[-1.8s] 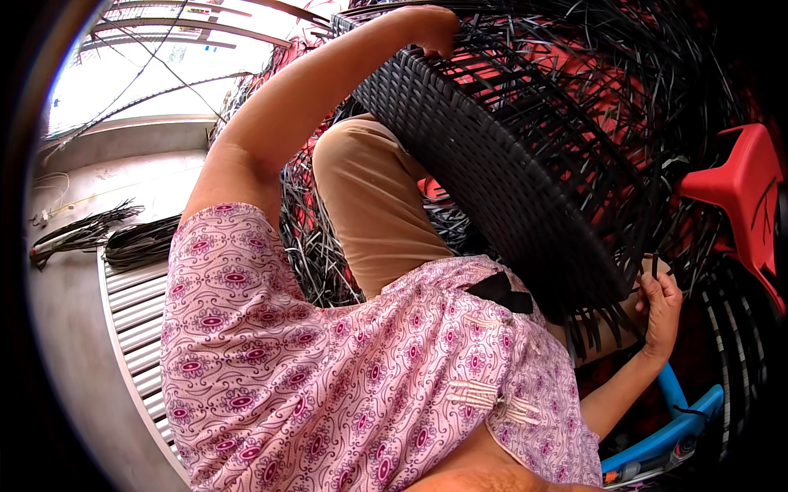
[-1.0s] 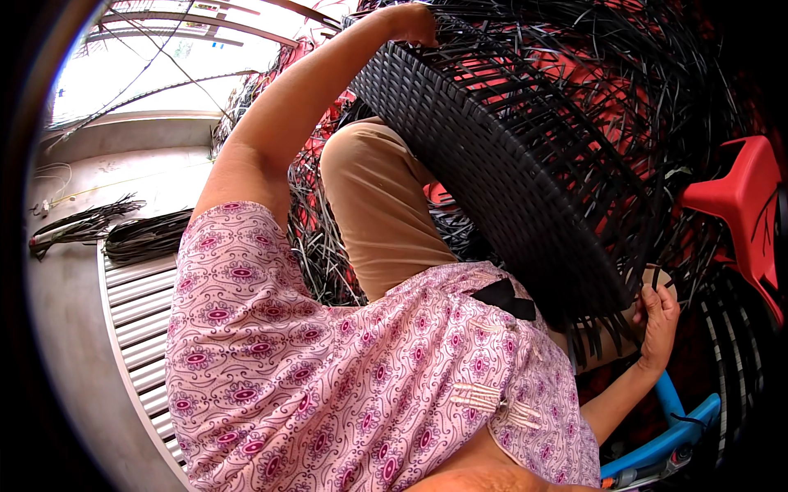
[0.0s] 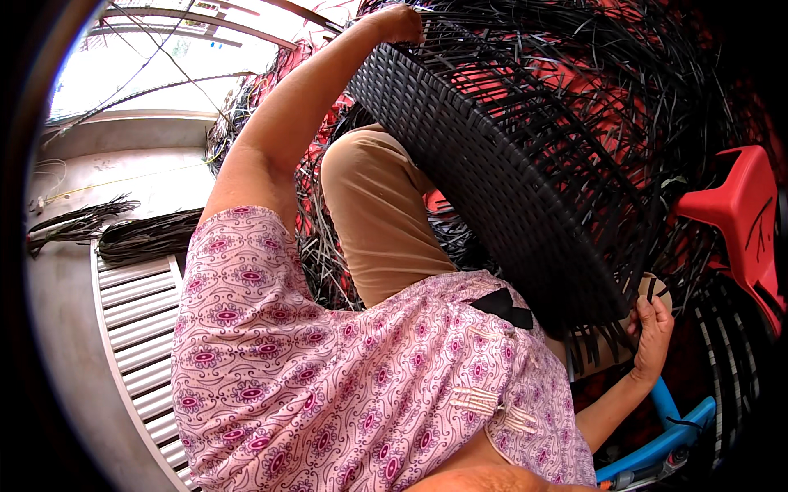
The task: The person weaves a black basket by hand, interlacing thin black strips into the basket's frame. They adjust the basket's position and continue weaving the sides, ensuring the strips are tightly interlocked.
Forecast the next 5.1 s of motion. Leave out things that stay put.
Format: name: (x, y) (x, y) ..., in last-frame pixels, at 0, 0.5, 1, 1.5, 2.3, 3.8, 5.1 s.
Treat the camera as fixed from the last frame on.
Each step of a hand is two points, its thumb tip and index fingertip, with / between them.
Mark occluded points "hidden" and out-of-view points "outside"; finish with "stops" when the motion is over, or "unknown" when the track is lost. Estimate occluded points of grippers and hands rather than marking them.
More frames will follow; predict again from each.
left hand: (409, 44)/(410, 31) (432, 39)/(422, 33) (415, 26)/(414, 26) (412, 33)/(404, 27) (408, 25)/(402, 18) (405, 25)/(392, 20) (394, 10)/(392, 5)
right hand: (644, 295)/(637, 306) (645, 298)/(640, 314) (646, 296)/(640, 315) (649, 305)/(640, 319) (649, 301)/(642, 315) (648, 298)/(642, 313) (644, 301)/(643, 320)

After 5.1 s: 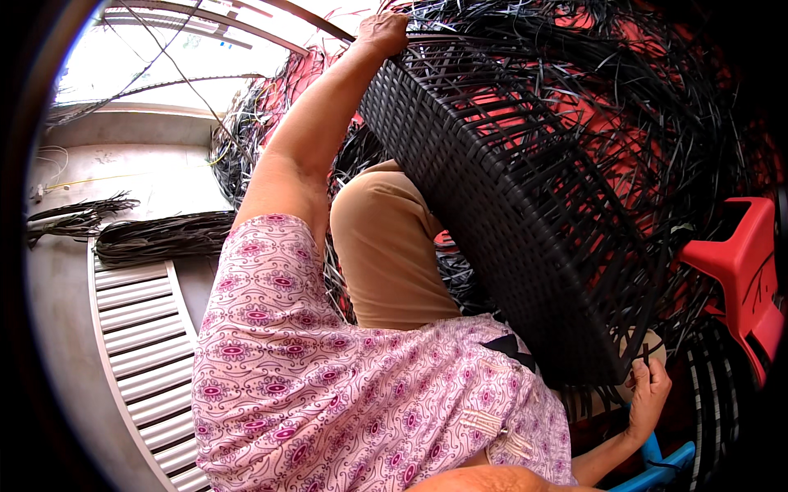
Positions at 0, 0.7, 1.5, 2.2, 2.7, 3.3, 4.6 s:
black woven basket: (515, 212) (516, 213) (516, 212) (515, 209) (514, 219) (550, 281) (571, 319)
thin black weaving strip: (645, 355) (647, 355) (647, 354) (648, 366) (633, 382) (626, 394) (647, 360)
left hand: (402, 35)/(400, 28) (400, 31)/(397, 26) (404, 32)/(397, 31) (390, 21)/(389, 26) (328, 30)/(336, 36) (561, 275)/(593, 252) (634, 316)/(637, 306)
right hand: (640, 359)/(637, 376) (640, 358)/(635, 371) (640, 355)/(635, 370) (643, 372)/(640, 385) (624, 388)/(614, 394) (618, 397)/(605, 403) (647, 369)/(651, 351)

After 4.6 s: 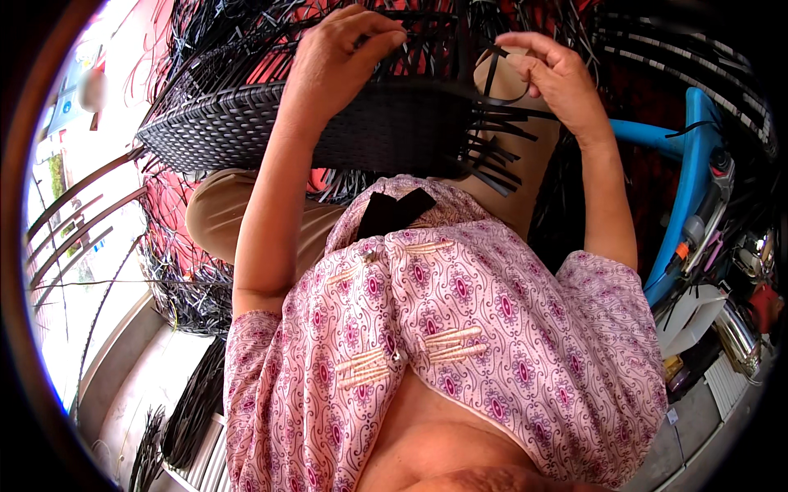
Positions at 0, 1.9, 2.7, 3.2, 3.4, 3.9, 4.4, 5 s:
black woven basket: (351, 105) (349, 107) (336, 109) (333, 110) (332, 110) (330, 112) (332, 109) (325, 110)
thin black weaving strip: (504, 54) (505, 68) stops
left hand: (395, 37)/(394, 30) (456, 45)/(441, 51) (431, 59)/(431, 56) (407, 51)/(413, 44) (400, 49)/(407, 47) (379, 59)/(380, 55) (358, 55)/(367, 47) (322, 62)/(334, 56)
right hand: (512, 58)/(497, 45) (490, 67)/(491, 63) (513, 76)/(511, 74) (498, 75)/(498, 73) (498, 75)/(498, 73) (519, 71)/(517, 72) (501, 75)/(502, 75) (505, 75)/(504, 75)

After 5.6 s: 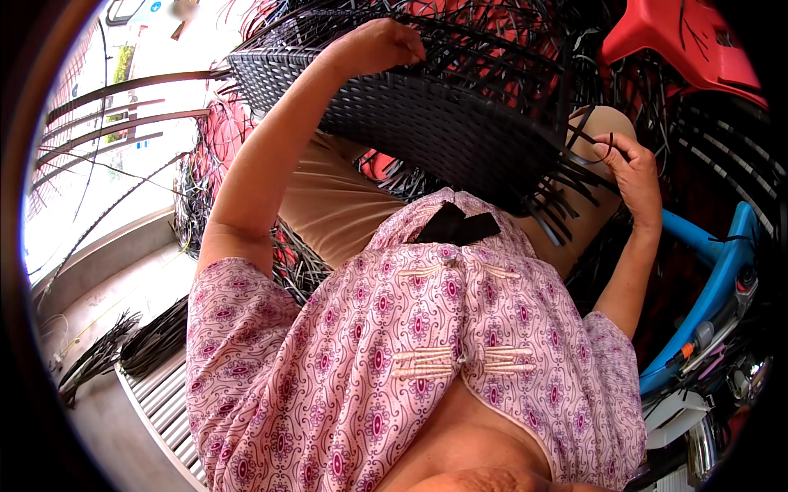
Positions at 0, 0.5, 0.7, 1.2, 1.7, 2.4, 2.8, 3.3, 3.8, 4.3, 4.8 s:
thin black weaving strip: (600, 141) (594, 136) (593, 137) (587, 133) (594, 140) (594, 135) (593, 136) (590, 134) (582, 129) (588, 139) (588, 137)
left hand: (412, 59)/(419, 56) (396, 54)/(409, 52) (385, 49)/(395, 47) (379, 47)/(389, 47) (356, 42)/(363, 38) (362, 43)/(360, 44) (361, 41)/(342, 48) (360, 47)/(343, 41) (336, 41)/(331, 36) (339, 43)/(320, 50) (342, 39)/(322, 48)
right hand: (596, 143)/(595, 140) (579, 131)/(581, 130) (590, 136)/(590, 138) (583, 131)/(583, 132) (594, 137)/(595, 141) (592, 134)/(592, 138) (590, 134)/(590, 138) (585, 132)/(585, 136) (580, 128)/(582, 132) (587, 137)/(590, 141) (586, 136)/(585, 135)

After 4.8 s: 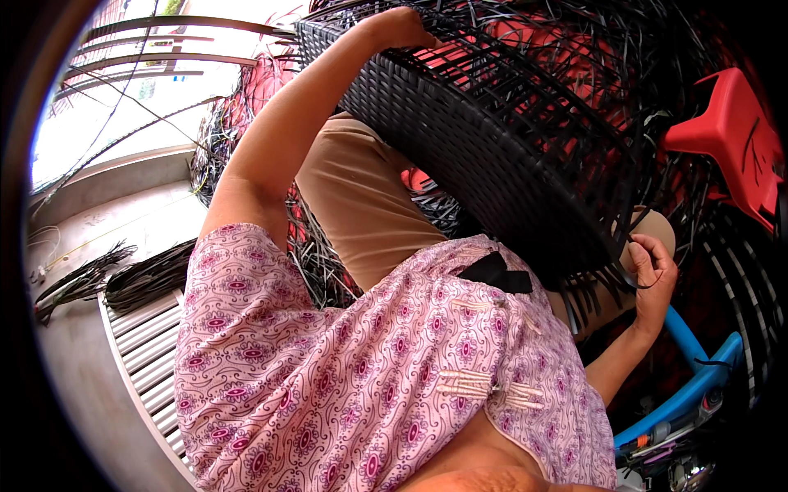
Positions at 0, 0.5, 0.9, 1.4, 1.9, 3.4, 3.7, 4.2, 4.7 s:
left hand: (432, 47)/(407, 47) (406, 35)/(391, 32) (414, 39)/(398, 34) (390, 27)/(379, 22) (390, 26)/(383, 18) (342, 28)/(343, 22) (346, 16)/(340, 16) (356, 18)/(342, 15) (326, 13)/(323, 11)

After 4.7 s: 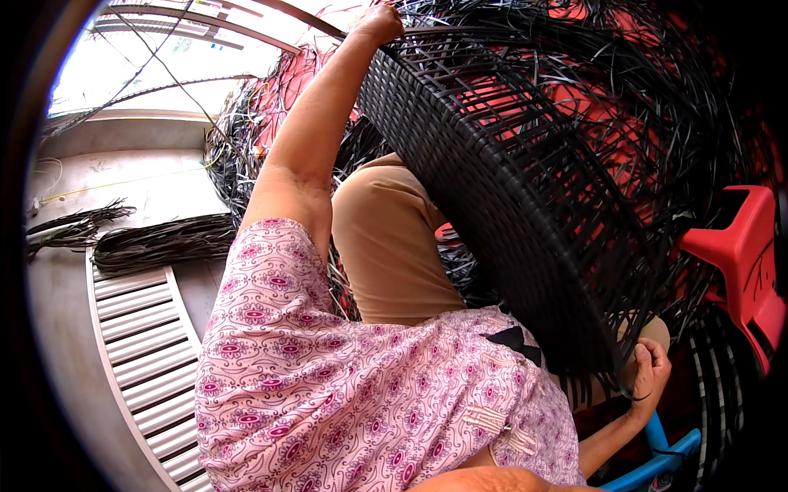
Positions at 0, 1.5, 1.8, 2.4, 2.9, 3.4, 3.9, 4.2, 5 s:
left hand: (395, 31)/(392, 27) (407, 36)/(400, 31) (399, 36)/(396, 31) (398, 34)/(397, 31) (401, 32)/(397, 31) (394, 36)/(391, 29) (400, 37)/(396, 31) (405, 39)/(397, 32) (378, 23)/(380, 24)

